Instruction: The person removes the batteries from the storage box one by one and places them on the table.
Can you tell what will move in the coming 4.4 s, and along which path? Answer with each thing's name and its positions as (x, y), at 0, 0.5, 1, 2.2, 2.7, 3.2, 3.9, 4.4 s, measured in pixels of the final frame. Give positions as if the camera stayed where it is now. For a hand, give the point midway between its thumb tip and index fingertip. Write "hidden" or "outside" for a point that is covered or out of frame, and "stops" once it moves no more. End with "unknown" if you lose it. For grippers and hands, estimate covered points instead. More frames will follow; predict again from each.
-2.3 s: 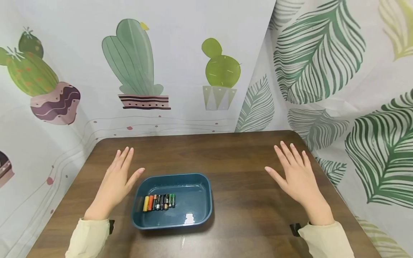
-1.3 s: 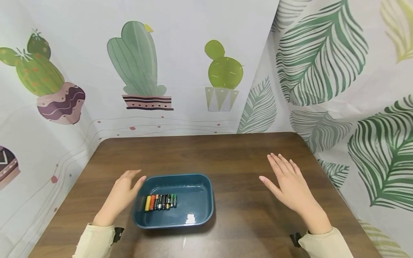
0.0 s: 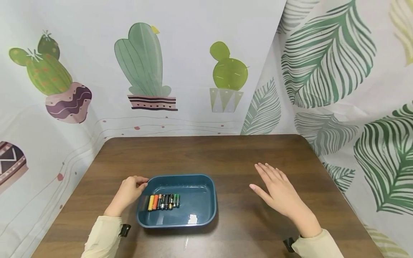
right hand: (255, 177) (246, 173) (232, 173) (194, 176) (182, 176) (172, 179) (171, 193) (172, 197)

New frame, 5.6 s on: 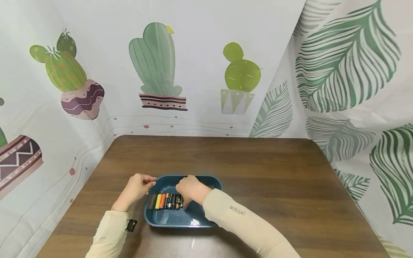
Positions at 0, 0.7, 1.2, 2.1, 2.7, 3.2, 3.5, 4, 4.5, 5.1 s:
green battery: hidden hidden hidden (185, 198) (208, 187) (232, 184) (235, 190) (235, 192) stops
right hand: (183, 203) (183, 203) (181, 202) (181, 194) (208, 187) (231, 186) (235, 192) (234, 195) stops

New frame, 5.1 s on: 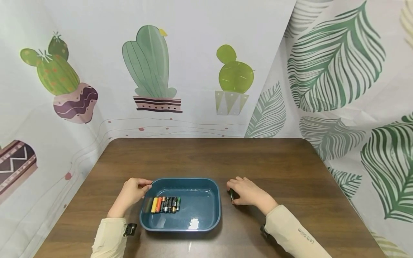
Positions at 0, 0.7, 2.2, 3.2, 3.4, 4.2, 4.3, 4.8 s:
right hand: (231, 198) (229, 194) (181, 188) (176, 204) (175, 206) stops

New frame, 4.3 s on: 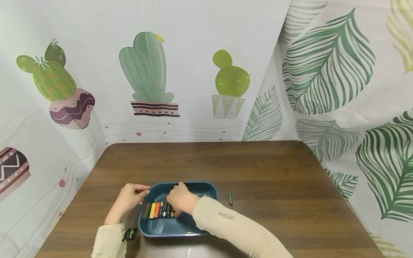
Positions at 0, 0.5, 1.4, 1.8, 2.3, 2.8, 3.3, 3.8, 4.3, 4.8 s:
green battery: hidden hidden (191, 191) (202, 189) (213, 187) (223, 186) (233, 191) (234, 196) stops
right hand: (174, 211) (177, 211) (191, 196) (203, 191) (214, 189) (224, 188) (235, 192) (236, 199) stops

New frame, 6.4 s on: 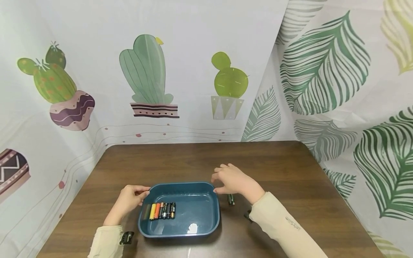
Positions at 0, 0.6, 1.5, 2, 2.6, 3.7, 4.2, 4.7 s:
right hand: (215, 189) (194, 187) (172, 199) (172, 207) (172, 211) (172, 215) (174, 213) (178, 213)

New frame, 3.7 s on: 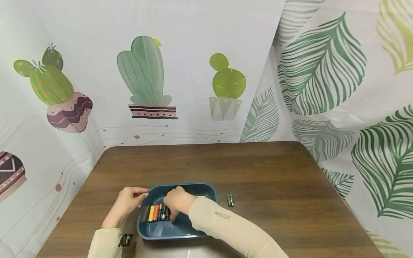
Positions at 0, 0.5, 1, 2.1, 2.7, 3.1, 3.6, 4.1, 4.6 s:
black and gold battery: hidden hidden hidden (186, 200) (202, 192) (221, 187) (233, 193) (235, 197) (235, 198)
right hand: (171, 216) (173, 215) (177, 214) (185, 202) (203, 194) (221, 190) (234, 195) (237, 199) (236, 200)

